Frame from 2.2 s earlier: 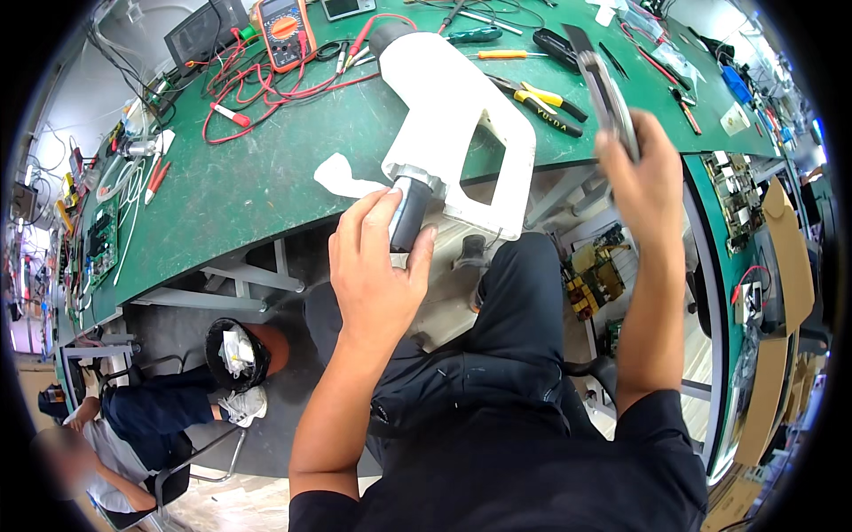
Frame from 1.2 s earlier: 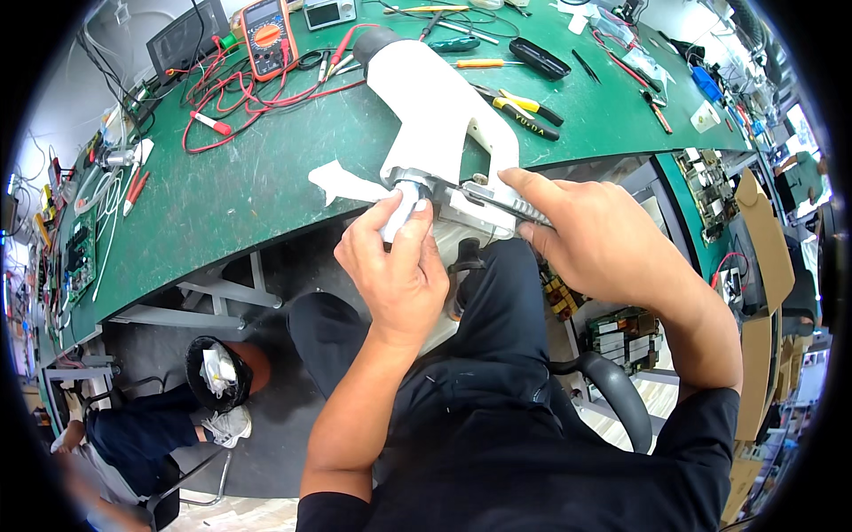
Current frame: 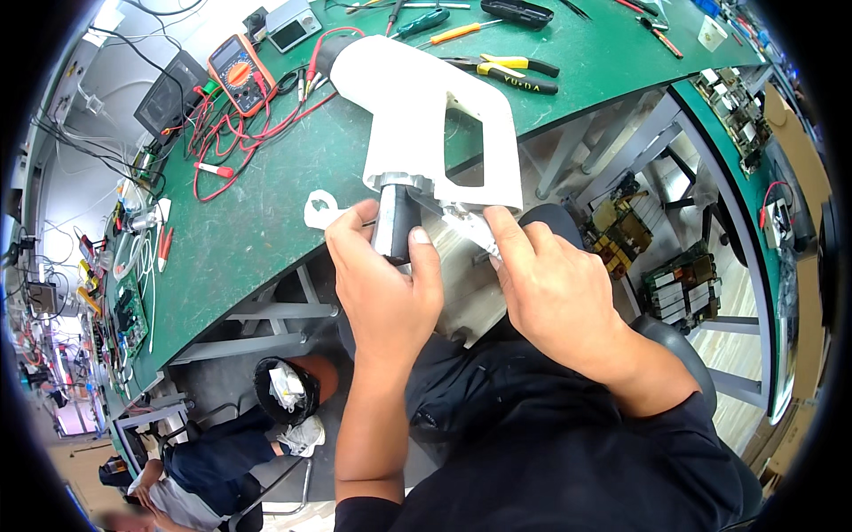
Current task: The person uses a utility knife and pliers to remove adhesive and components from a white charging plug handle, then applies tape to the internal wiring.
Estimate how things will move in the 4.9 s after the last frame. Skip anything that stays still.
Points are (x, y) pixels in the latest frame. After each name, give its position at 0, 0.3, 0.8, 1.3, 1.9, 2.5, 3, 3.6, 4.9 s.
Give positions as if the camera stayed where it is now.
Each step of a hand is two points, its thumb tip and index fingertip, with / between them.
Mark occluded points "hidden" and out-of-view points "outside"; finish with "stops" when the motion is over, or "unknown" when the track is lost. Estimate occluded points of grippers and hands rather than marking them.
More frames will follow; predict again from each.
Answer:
black rubber cable sleeve: (402, 223) (408, 212) (418, 226) (421, 218) (422, 216) stops
left hand: (412, 230)/(372, 204) (417, 225)/(391, 216) (430, 200)/(424, 212) (448, 186)/(438, 216) (452, 191)/(440, 210) (454, 185)/(437, 220) (455, 192)/(437, 216) (458, 195)/(439, 213) (459, 201)/(439, 214)
right hand: (516, 266)/(498, 208) (523, 260)/(521, 229) (531, 252)/(537, 241) (531, 250)/(539, 234) (518, 260)/(525, 240) (529, 261)/(533, 235) (524, 258)/(531, 237) (520, 263)/(528, 246) (509, 270)/(527, 252)

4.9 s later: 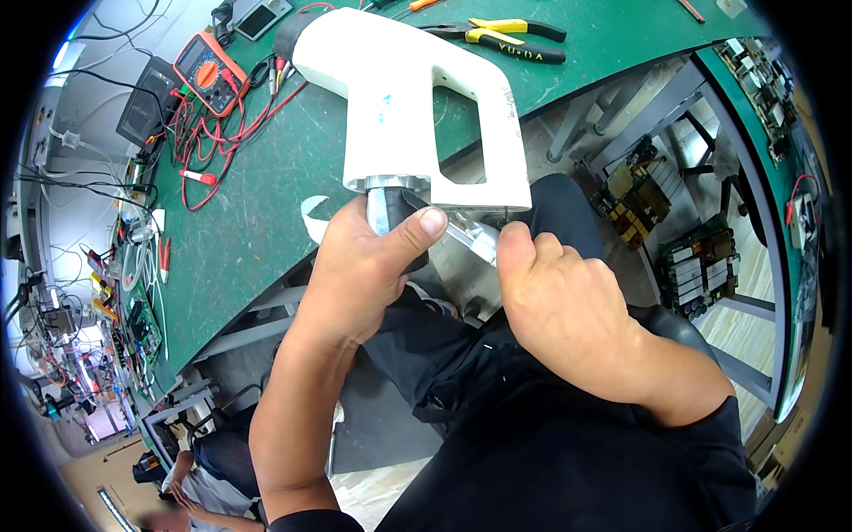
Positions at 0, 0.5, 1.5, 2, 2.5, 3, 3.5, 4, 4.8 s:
white utility knife: (482, 242) (483, 240) (482, 250) (478, 250) (474, 250) (469, 252) (466, 253) (462, 248) (494, 251)
right hand: (511, 274)/(530, 256) (521, 265)/(531, 255) (510, 271)/(523, 263) (504, 271)/(513, 259) (500, 270)/(506, 262) (492, 272)/(502, 266) (488, 274)/(496, 268) (485, 275)/(490, 265) (505, 276)/(509, 244)

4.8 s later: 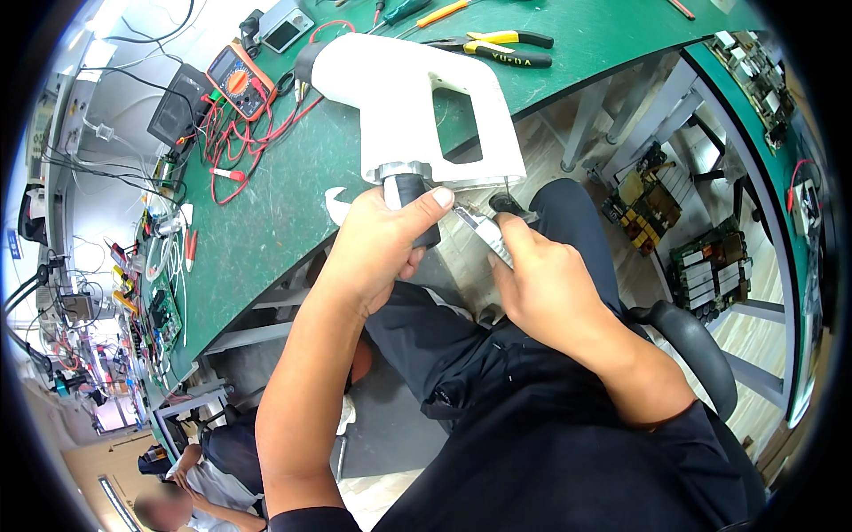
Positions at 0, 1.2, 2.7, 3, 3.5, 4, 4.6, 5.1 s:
white utility knife: (491, 237) (535, 242) (506, 214) (501, 221) (497, 231) (505, 216) (513, 218) (602, 99)
left hand: (450, 192)/(436, 209) (466, 179)/(446, 200) (455, 179)/(453, 194) (456, 181)/(451, 198) (458, 180)/(451, 194) (438, 167)/(439, 203) (448, 165)/(451, 192) (380, 159)/(434, 190)
right hand: (502, 260)/(506, 230) (541, 271)/(543, 231) (530, 236)/(531, 218) (525, 242)/(524, 217) (501, 254)/(520, 219) (523, 237)/(523, 216) (532, 240)/(535, 218) (600, 131)/(604, 91)

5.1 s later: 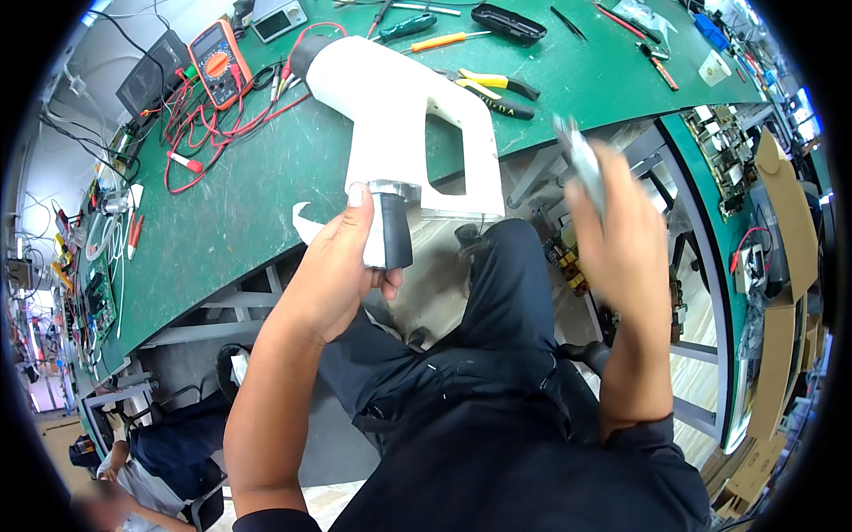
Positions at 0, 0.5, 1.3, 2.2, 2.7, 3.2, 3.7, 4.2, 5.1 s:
white utility knife: (583, 162) (539, 48) (560, 87) stops
white charging plug handle: (398, 117) (401, 110) (413, 108) (413, 109) (418, 109) (416, 111) (418, 109) (416, 108) (401, 115)
black rubber cable sleeve: (397, 231) (404, 226) (418, 213) (430, 221) (424, 227) (420, 221) (418, 207) (420, 206) (399, 225)
left hand: (356, 180)/(401, 219) (363, 188)/(407, 218) (389, 191)/(422, 211) (410, 183)/(424, 217) (397, 186)/(412, 224) (393, 183)/(405, 221) (410, 199)/(392, 217) (417, 201)/(394, 233) (417, 208)/(401, 227)
right hand: (574, 191)/(586, 156) (539, 69)/(557, 62) (405, 237)/(433, 247) (427, 199)/(437, 238) (441, 203)/(417, 237) (438, 207)/(405, 232) (410, 217)/(413, 235) (407, 211)/(406, 231) (383, 230)/(390, 204)

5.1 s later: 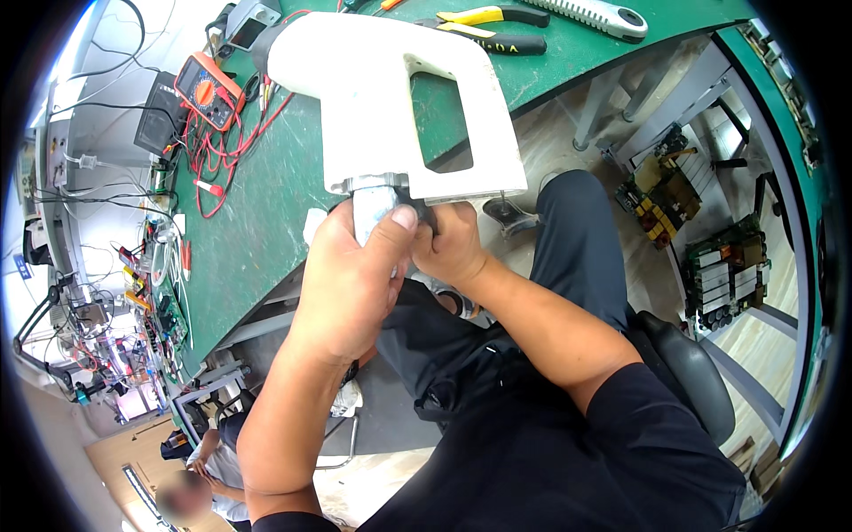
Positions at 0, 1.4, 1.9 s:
left hand: (407, 207)/(399, 228) (381, 195)/(415, 251) (390, 212)/(405, 257)
right hand: (404, 220)/(405, 191) (400, 247)/(366, 244) (406, 256)/(376, 207)

